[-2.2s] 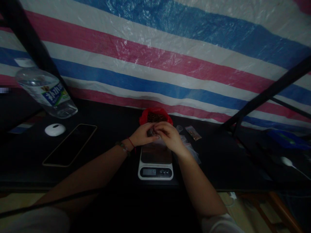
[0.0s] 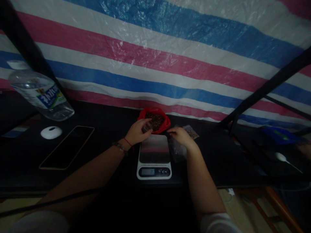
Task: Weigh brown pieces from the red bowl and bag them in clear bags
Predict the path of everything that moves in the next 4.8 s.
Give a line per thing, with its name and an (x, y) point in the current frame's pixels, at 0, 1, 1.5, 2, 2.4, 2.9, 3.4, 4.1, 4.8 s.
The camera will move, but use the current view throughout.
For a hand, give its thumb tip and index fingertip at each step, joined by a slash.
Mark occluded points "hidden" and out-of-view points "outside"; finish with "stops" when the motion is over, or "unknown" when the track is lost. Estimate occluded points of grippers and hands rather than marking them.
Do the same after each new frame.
white digital scale: (155, 158) (155, 158) (155, 158) (155, 158) (148, 162) (157, 152) stops
small clear bag of brown pieces: (147, 126) (146, 127) (146, 127) (148, 129) (138, 121) (137, 120) (141, 122) (142, 123) (139, 121)
small clear plastic cup: (177, 129) (177, 129) (177, 129) (177, 129) (177, 129) (177, 129) (177, 126) (163, 132) (157, 146)
left hand: (151, 130)/(152, 120) (151, 130)/(152, 121) (151, 130)/(152, 121) (153, 133)/(154, 122) (143, 123)/(143, 114) (142, 122)/(142, 114) (145, 125)/(146, 116) (148, 125)/(147, 119) (145, 121)/(144, 116)
right hand: (171, 133)/(165, 132) (163, 137)/(159, 135) (158, 136)/(154, 135) (155, 127)/(150, 127) (141, 177)/(135, 159) (154, 154)/(149, 142) (175, 126)/(177, 120) (162, 134)/(162, 126) (166, 129)/(163, 125)

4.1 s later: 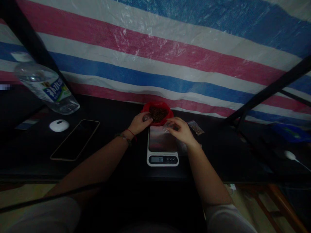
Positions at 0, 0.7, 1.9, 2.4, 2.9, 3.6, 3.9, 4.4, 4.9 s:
small clear bag of brown pieces: (147, 117) (144, 115) hidden (103, 202) (141, 162) (110, 212) (117, 191) (126, 163) (135, 128)
small clear plastic cup: (168, 127) (161, 142) stops

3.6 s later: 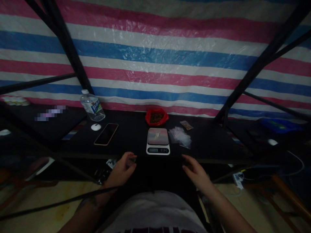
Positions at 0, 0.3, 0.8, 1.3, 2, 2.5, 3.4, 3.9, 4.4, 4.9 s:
small clear bag of brown pieces: (130, 161) (133, 152) (137, 139) (141, 124) (159, 118) (158, 119) (156, 122) stops
left hand: (136, 162)/(135, 154) (117, 175)/(116, 162) (140, 141)/(140, 131) (140, 116)/(145, 112) (156, 120)/(157, 118) (155, 119)/(156, 116) (154, 117)/(153, 117) (154, 118)/(154, 119) stops
right hand: (184, 166)/(182, 155) (221, 202)/(215, 191) (160, 155)/(153, 151) (164, 118)/(160, 117) (164, 114)/(164, 114) (160, 116)/(160, 117) (160, 118)/(160, 118) (160, 118)/(160, 119) stops

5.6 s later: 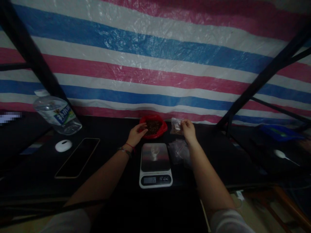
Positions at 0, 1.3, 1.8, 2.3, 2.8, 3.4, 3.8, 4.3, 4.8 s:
small clear bag of brown pieces: (177, 126) (188, 137) stops
small clear plastic cup: (155, 151) (155, 151) (154, 153) (155, 128) (156, 132) (154, 132) (155, 128) (157, 129) (157, 131)
left hand: (148, 130)/(146, 124) (145, 131)/(146, 130) (143, 133)/(146, 128) (148, 133)/(153, 129) (153, 139)/(151, 135) (149, 132)/(151, 129) (152, 128)/(156, 123) (149, 132)/(149, 132) (153, 134)/(151, 133)

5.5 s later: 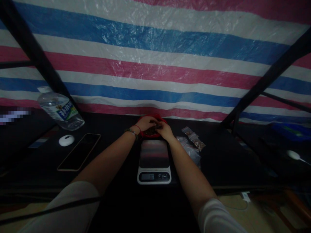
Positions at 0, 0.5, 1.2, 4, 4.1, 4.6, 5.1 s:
small clear plastic cup: (159, 126) (159, 125) (159, 125) (158, 124) (158, 123) (156, 136) (155, 148)
left hand: (155, 124)/(158, 123) (157, 125)/(162, 121) (155, 125)/(158, 121) (156, 110)/(162, 112) (150, 110)/(157, 111) (148, 129)/(151, 129) (147, 129)/(149, 128)
right hand: (157, 130)/(156, 124) (156, 129)/(156, 123) (156, 128)/(156, 119) (155, 126)/(156, 120) (155, 126)/(156, 120) (156, 141)/(154, 132) (156, 155)/(151, 146)

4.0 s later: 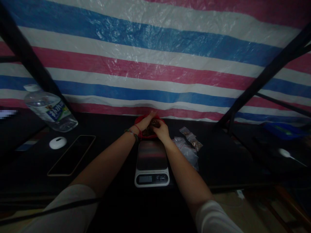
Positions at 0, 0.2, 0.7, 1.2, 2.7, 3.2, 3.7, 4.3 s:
small clear plastic cup: (155, 124) (155, 124) (154, 137) (152, 149) (144, 152) stops
left hand: (154, 110)/(160, 112) (147, 110)/(155, 111) (145, 130)/(149, 130) (144, 129)/(146, 129) stops
right hand: (152, 127)/(153, 121) (152, 127)/(153, 120) (154, 142)/(152, 133) (154, 157)/(149, 147) (147, 129)/(147, 128) (151, 125)/(148, 123) (151, 133)/(148, 131) (150, 148)/(142, 146)

